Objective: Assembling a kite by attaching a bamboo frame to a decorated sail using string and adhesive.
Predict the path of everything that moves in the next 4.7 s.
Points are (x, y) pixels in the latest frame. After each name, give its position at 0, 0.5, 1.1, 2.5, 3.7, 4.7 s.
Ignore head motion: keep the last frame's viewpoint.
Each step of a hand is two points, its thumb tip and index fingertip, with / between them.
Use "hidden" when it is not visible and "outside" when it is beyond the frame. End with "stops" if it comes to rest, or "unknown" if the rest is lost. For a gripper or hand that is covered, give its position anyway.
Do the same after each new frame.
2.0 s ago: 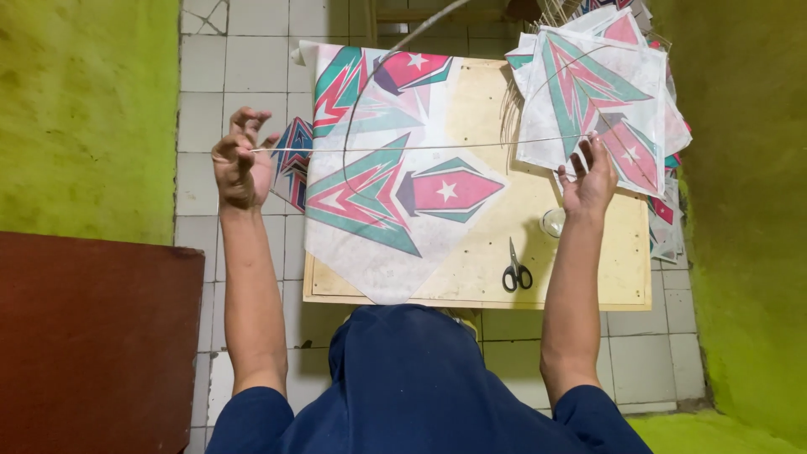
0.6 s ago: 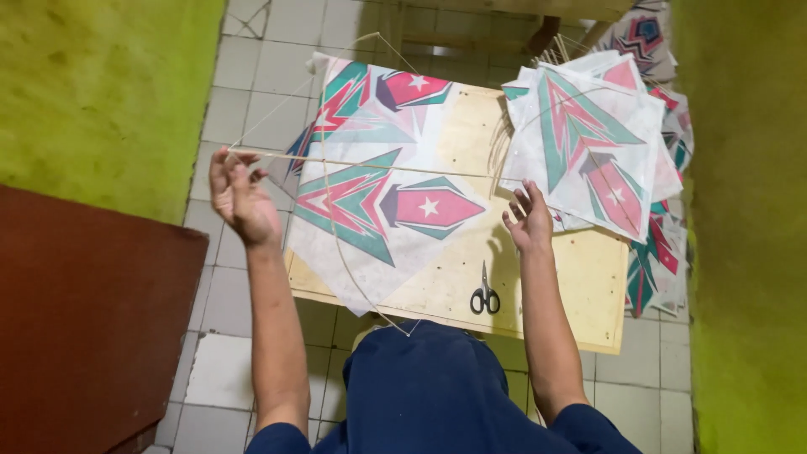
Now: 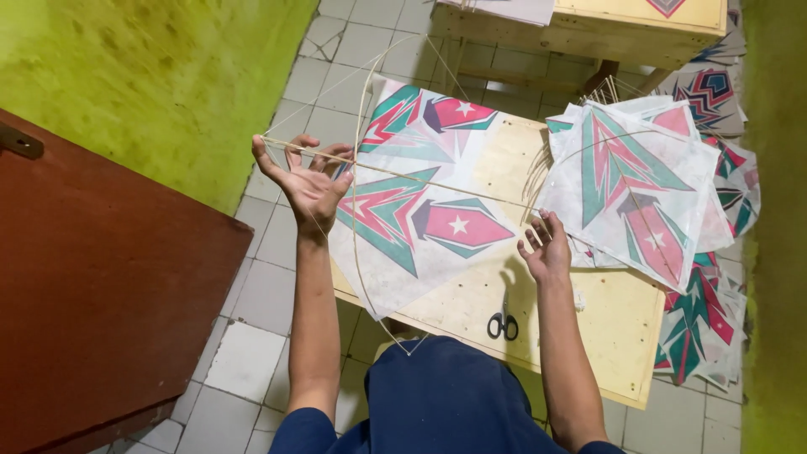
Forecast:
bamboo kite frame with string: (397, 175) (386, 174) (373, 168) (334, 144) (502, 162) (725, 330)
left hand: (353, 170)/(258, 136) (344, 166)/(243, 129) (312, 145)/(222, 112) (279, 111)/(179, 54) (436, 141)/(405, 85) (495, 258)/(481, 229)
right hand: (552, 213)/(542, 213) (538, 215)/(528, 216) (513, 215)/(506, 216) (468, 185)/(481, 178) (507, 147)/(510, 153) (728, 325)/(748, 321)

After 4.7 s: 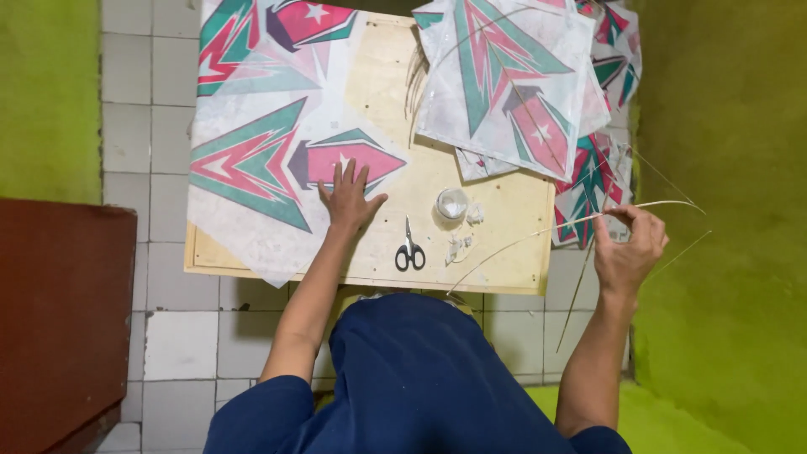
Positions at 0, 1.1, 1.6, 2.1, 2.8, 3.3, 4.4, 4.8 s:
bamboo kite frame with string: (599, 221) (582, 208) (603, 233) (626, 250) (503, 145) (241, 159) (293, 190) (295, 188)
white kite sail with teal and pink rocket design: (296, 170) (320, 187) (319, 184) (319, 184) (310, 195) (270, 200) (304, 183) (300, 184)
black-handled scissors: (410, 250) (410, 250) (410, 242) (425, 246) (466, 263) stops
left hand: (386, 195)/(367, 166) (407, 216)/(401, 197) (433, 273)/(425, 249) (438, 274)/(437, 261) (355, 268)/(349, 255) (174, 250)/(169, 246) (189, 189)/(178, 183) (186, 187)/(174, 182)
right hand: (601, 215)/(617, 208) (588, 201)/(600, 194) (608, 218)/(624, 214) (630, 244)/(649, 239) (504, 157)/(510, 152) (233, 146)/(220, 146) (234, 180)/(235, 180) (238, 177)/(236, 178)

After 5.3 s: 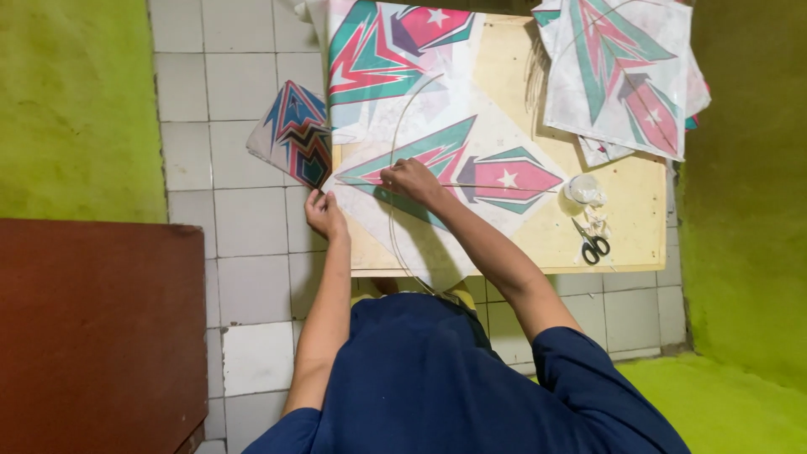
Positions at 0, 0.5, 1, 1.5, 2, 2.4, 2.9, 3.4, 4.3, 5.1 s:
bamboo kite frame with string: (436, 185) (437, 183) (440, 182) (442, 184) (445, 180) (460, 184) (452, 184) (461, 188) (454, 181) (454, 179)
left hand: (331, 193)/(314, 188) (332, 191)/(314, 188) (333, 191)/(315, 187) (331, 194)/(313, 191) (364, 257)/(365, 258) (406, 285)/(405, 283) (421, 280)/(419, 277) (410, 275)/(407, 275) (394, 242)/(385, 230) (393, 242)/(384, 231)
right hand: (385, 183)/(386, 180) (384, 182)/(382, 180) (386, 183)/(383, 178) (422, 173)/(413, 165) (512, 216)/(522, 207) (481, 194)/(481, 186) (480, 185)/(482, 180) (426, 191)/(423, 180) (397, 185)/(403, 170) (416, 182)/(407, 166)

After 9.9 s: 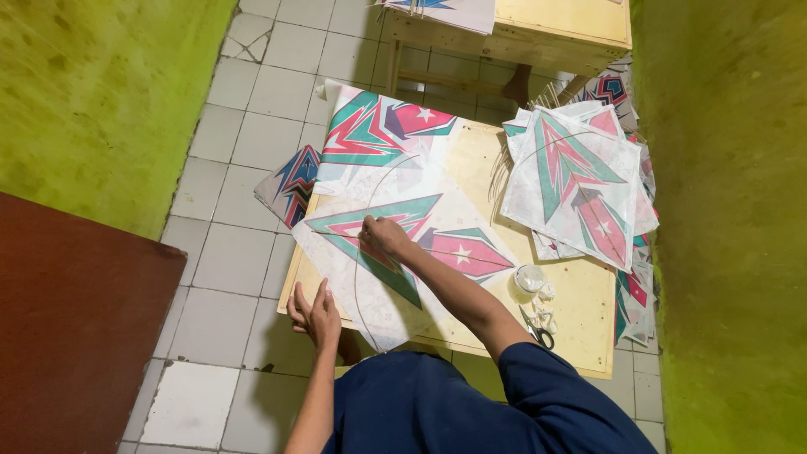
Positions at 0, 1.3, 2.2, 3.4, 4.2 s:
left hand: (327, 294)/(327, 281) (317, 289)/(319, 291) (352, 287)/(360, 293) (302, 238)/(296, 238) (293, 234)/(291, 238)
right hand: (364, 240)/(364, 229) (424, 259)/(422, 275) (484, 289)/(484, 306) (365, 244)/(367, 241) (368, 239)/(371, 238)

